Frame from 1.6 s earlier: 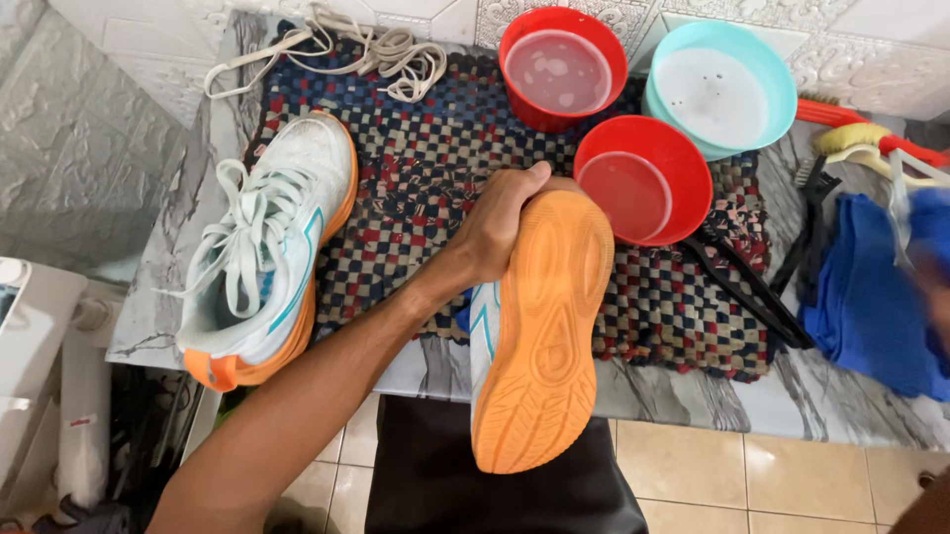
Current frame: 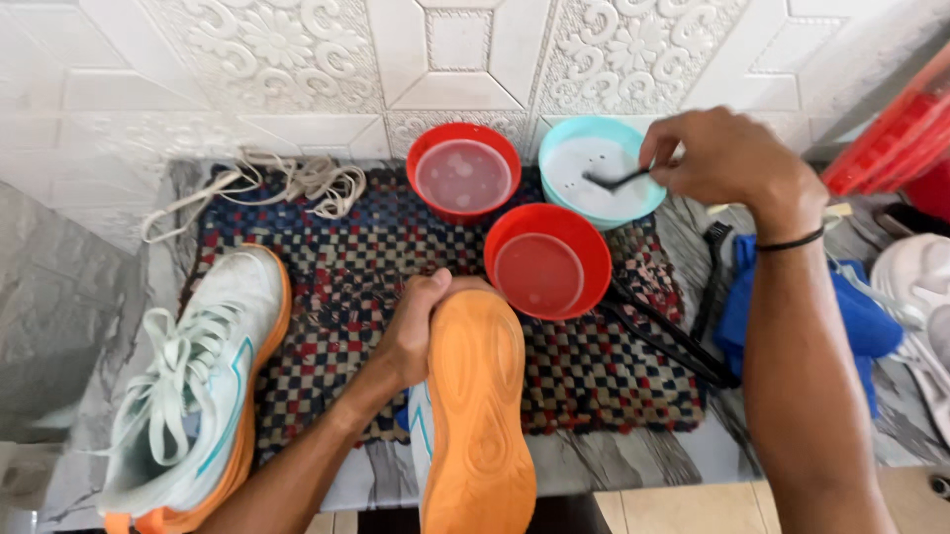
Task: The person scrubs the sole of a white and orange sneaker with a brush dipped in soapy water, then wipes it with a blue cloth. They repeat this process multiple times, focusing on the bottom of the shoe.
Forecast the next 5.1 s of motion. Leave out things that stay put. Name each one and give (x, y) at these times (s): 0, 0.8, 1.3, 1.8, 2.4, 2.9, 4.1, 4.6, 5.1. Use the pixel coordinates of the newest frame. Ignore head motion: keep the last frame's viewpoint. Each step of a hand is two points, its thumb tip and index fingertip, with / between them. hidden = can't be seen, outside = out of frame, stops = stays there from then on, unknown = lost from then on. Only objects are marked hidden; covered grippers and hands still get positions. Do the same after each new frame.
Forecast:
white sneaker with orange sole, unlaced: (472, 412) (477, 408) (471, 413) (470, 424) (476, 420) (469, 423) (464, 424) (469, 430) (459, 432)
small black scrubbing brush: (631, 177) (673, 140) (756, 40) (658, 149) (488, 155) (521, 148) (600, 257) (624, 218) (594, 256)
left hand: (447, 279)/(504, 317) (450, 281)/(514, 318) (447, 282)/(511, 321) (449, 285)/(478, 334) (450, 294)/(483, 321) (446, 292)/(481, 323) (465, 287)/(467, 331) (455, 277)/(515, 320) (453, 274)/(516, 325)
right hand: (663, 180)/(646, 178) (690, 153)/(689, 144) (762, 81)/(760, 73) (678, 168)/(672, 158) (502, 152)/(504, 149) (548, 162)/(541, 161) (626, 265)/(620, 261) (653, 243)/(627, 213) (629, 249)/(604, 260)

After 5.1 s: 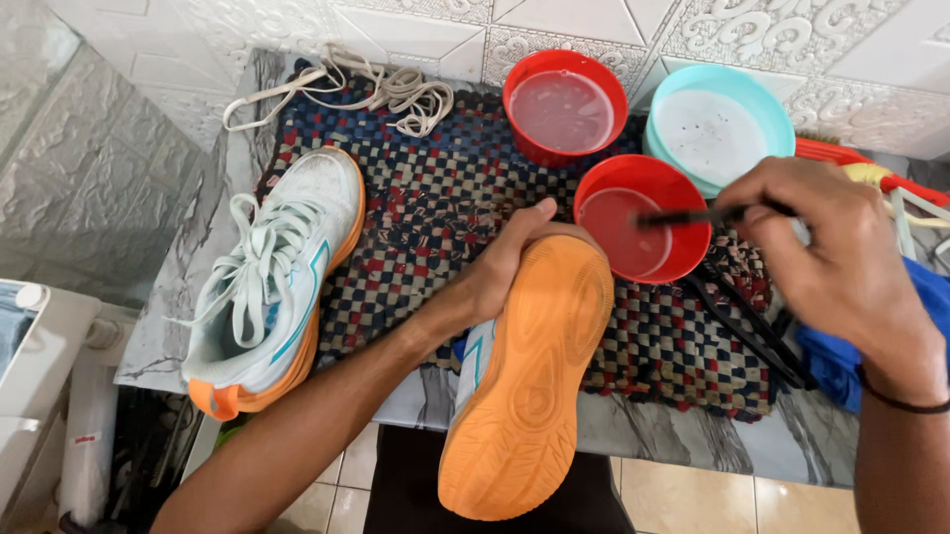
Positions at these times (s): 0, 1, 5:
small black scrubbing brush: (712, 215) (604, 313) (650, 291)
left hand: (553, 208)/(608, 275) (579, 246)/(550, 287) (566, 235)/(593, 290)
right hand: (759, 213)/(723, 221) (553, 358)/(596, 376) (630, 290)/(651, 314)

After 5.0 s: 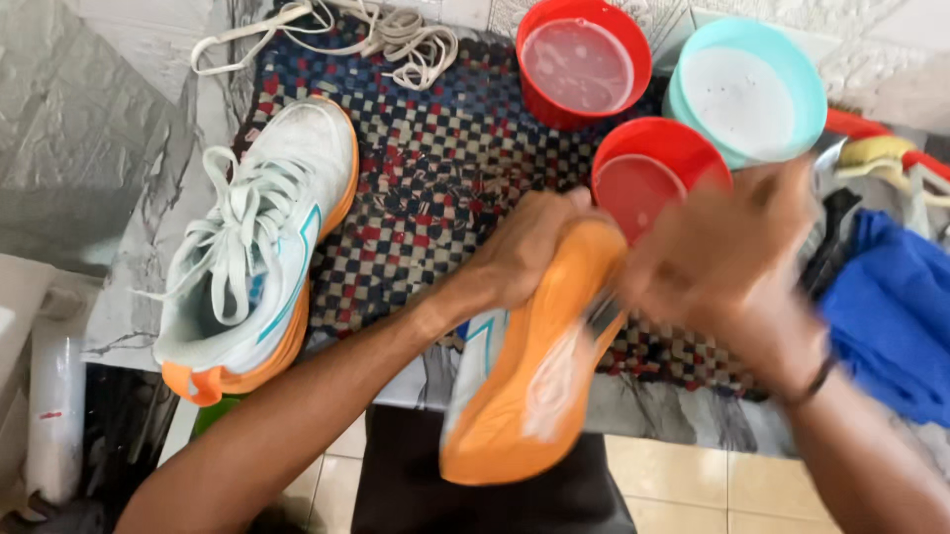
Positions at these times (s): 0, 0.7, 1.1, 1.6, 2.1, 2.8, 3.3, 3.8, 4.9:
white sneaker with orange sole, unlaced: (528, 353) (540, 353) (544, 352) (543, 352) (540, 350) (536, 348) (541, 355) (543, 355) (547, 361)
small black scrubbing brush: (668, 267) (694, 194) (683, 213) (682, 210) (698, 236) (688, 234) (685, 214) (681, 198) (843, 265)
left hand: (588, 206)/(612, 266) (583, 211)/(623, 262) (592, 222)/(620, 271) (592, 209)/(604, 265) (588, 211)/(624, 264) (581, 215)/(595, 263) (580, 210)/(616, 265) (579, 221)/(624, 249) (573, 201)/(619, 250)
right hand: (647, 266)/(667, 292) (664, 217)/(706, 195) (638, 240)/(657, 238) (692, 194)/(662, 245) (651, 282)/(653, 286) (656, 253)/(669, 278) (627, 279)/(651, 282) (583, 306)/(688, 193) (872, 279)/(844, 262)

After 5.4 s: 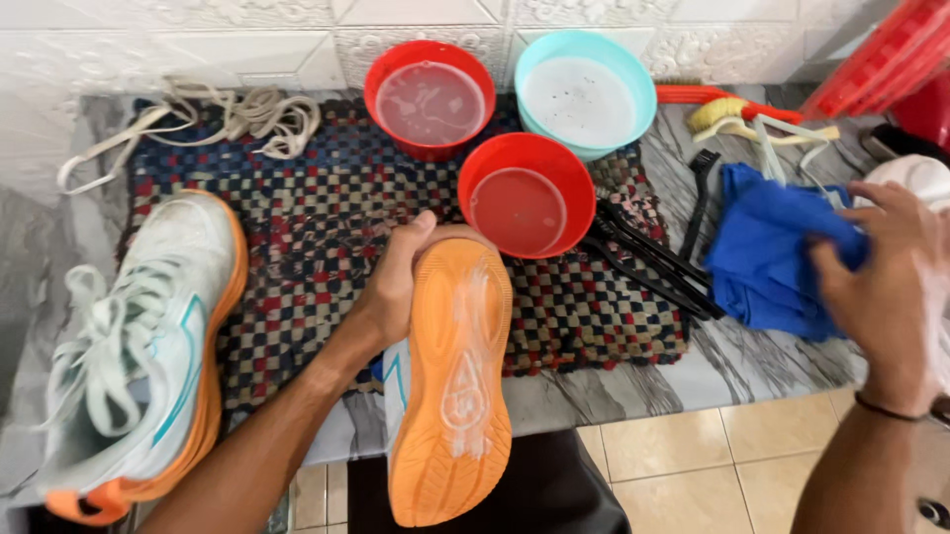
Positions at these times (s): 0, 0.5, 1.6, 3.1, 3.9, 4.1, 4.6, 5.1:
white sneaker with orange sole, unlaced: (450, 378) (435, 395) (427, 388) (435, 374) (442, 381) (441, 382) (447, 383) (425, 334)
small black scrubbing brush: (656, 248) (656, 248) (656, 248) (656, 248) (656, 248) (656, 248) (656, 248) (715, 158)
small blue wiping cloth: (794, 234) (401, 336) (380, 337) (521, 419) (448, 476) (478, 469) (713, 252) (775, 215)
left hand: (428, 220)/(496, 263) (429, 225)/(454, 280) (417, 219)/(438, 272) (411, 217)/(486, 275) (420, 222)/(484, 264) (420, 225)/(485, 272) (420, 219)/(492, 267) (303, 167)/(356, 196)
right hand: (833, 250)/(843, 218) (511, 365)/(471, 303) (450, 351)/(469, 285) (563, 431)/(570, 374) (521, 420)/(505, 386) (542, 427)/(522, 385) (690, 260)/(686, 233) (741, 188)/(729, 163)

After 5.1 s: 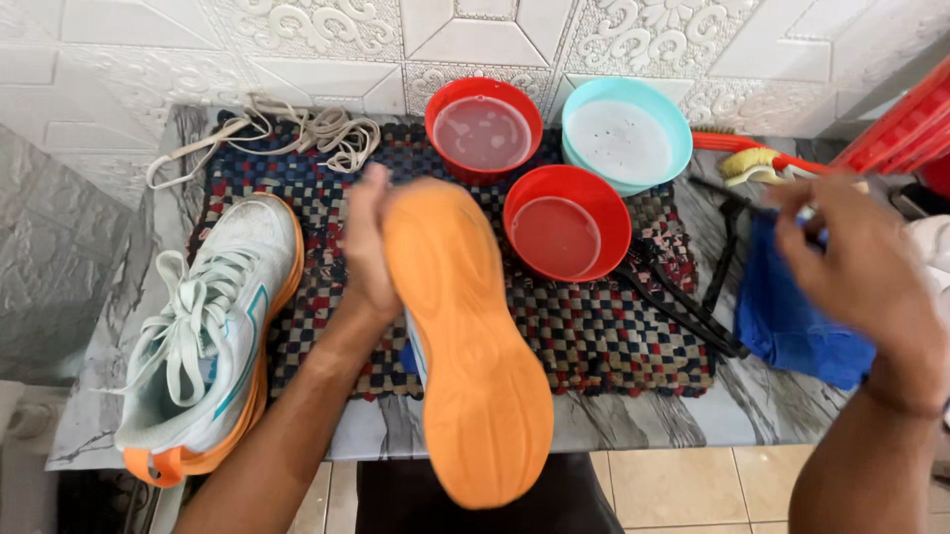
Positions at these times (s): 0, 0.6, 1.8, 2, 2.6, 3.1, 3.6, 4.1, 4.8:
white sneaker with orange sole, unlaced: (466, 341) (452, 303) (459, 306) (458, 307) (460, 307) (462, 308) (461, 304) (461, 300) (465, 307)
small black scrubbing brush: (750, 203) (663, 134) (709, 60) (718, 45) (519, 128) (599, 150) (575, 222) (614, 204) (605, 290)
left hand: (376, 178)/(417, 208) (330, 171)/(402, 177) (339, 173)/(422, 185) (338, 176)/(417, 184) (342, 170)/(425, 181) (343, 175)/(423, 182) (341, 172)/(424, 182) (341, 172)/(425, 182) (344, 183)/(450, 202)
right hand: (774, 232)/(764, 208) (682, 131)/(675, 134) (874, 40)/outside (734, 73)/(731, 65) (539, 137)/(529, 128) (618, 169)/(623, 157) (602, 231)/(588, 226) (633, 214)/(620, 198) (609, 254)/(626, 282)

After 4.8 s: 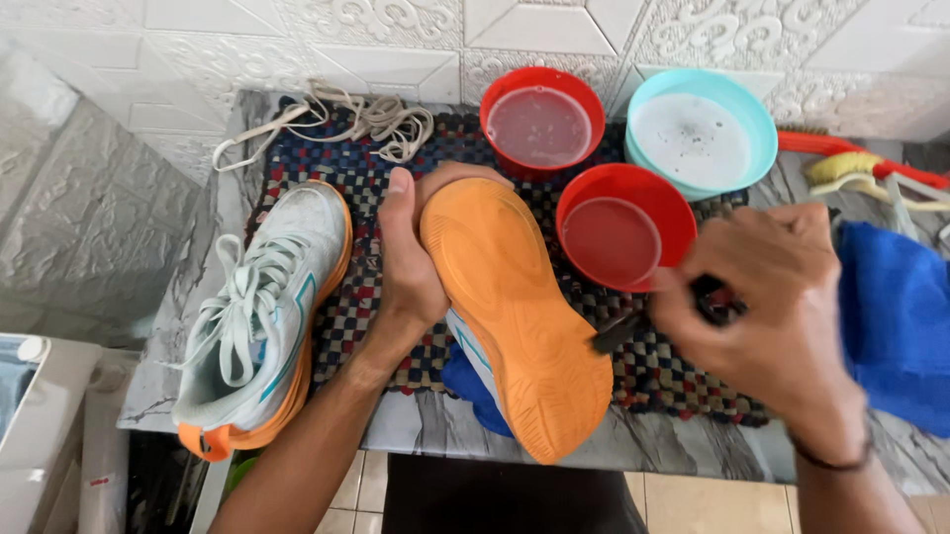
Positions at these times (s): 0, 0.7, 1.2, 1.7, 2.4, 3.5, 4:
white sneaker with orange sole, unlaced: (514, 316) (512, 317) (513, 317) (514, 326) (548, 434) (538, 453) (540, 446)
small black scrubbing brush: (668, 309) (600, 349) (602, 330) (673, 317) (685, 381) (632, 389) (663, 332)
left hand: (398, 181)/(505, 204) (413, 202)/(500, 206) (414, 202)/(501, 211) (409, 204)/(511, 213) (419, 382)/(515, 331) (416, 446)/(504, 378) (419, 442)/(506, 373)
right hand: (676, 269)/(693, 301) (620, 309)/(605, 339) (578, 299)/(605, 337) (658, 262)/(703, 322) (664, 335)/(701, 395) (593, 376)/(648, 422) (617, 378)/(697, 266)

